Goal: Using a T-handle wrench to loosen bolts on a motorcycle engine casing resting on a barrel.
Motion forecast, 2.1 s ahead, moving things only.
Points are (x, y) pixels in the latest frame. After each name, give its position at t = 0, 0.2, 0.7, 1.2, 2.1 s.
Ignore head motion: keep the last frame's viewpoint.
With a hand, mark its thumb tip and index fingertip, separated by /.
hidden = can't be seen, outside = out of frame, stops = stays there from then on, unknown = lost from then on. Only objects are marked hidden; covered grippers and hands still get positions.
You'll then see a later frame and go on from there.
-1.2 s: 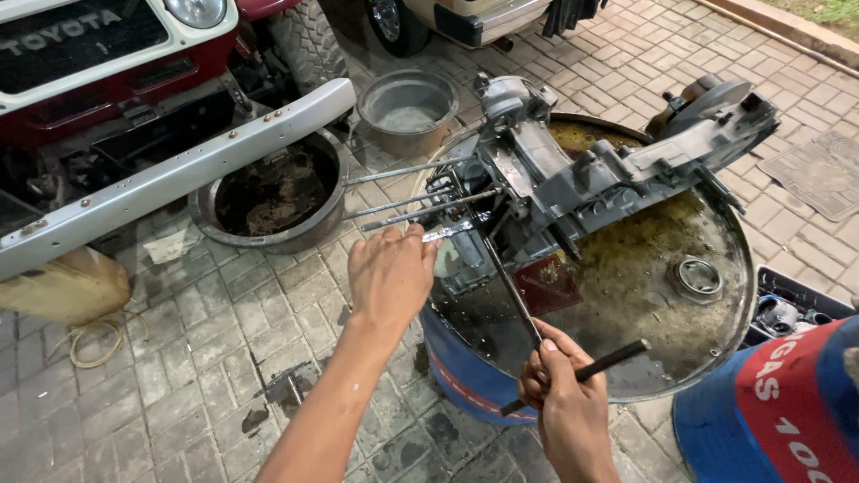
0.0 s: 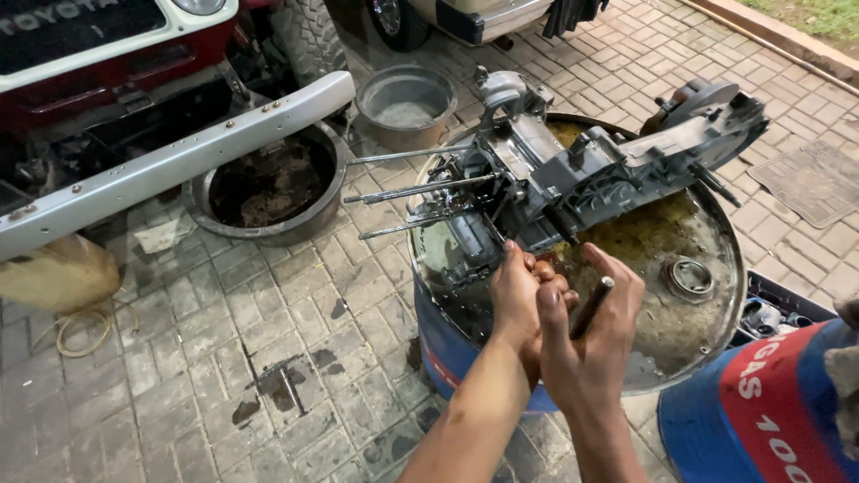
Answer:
black T-handle wrench: (553, 306) (549, 302) (547, 292) (513, 294) (548, 314)
small silver spanner: hidden hidden hidden (456, 242) (426, 225)
left hand: (508, 243)/(530, 265) (505, 238)/(527, 266) (501, 225)/(523, 249) (517, 252)/(491, 282) (397, 237)/(399, 245)
right hand: (554, 285)/(587, 250) (650, 369)/(698, 300) (588, 322)/(596, 263) (521, 311)/(513, 293) (559, 333)/(545, 308)

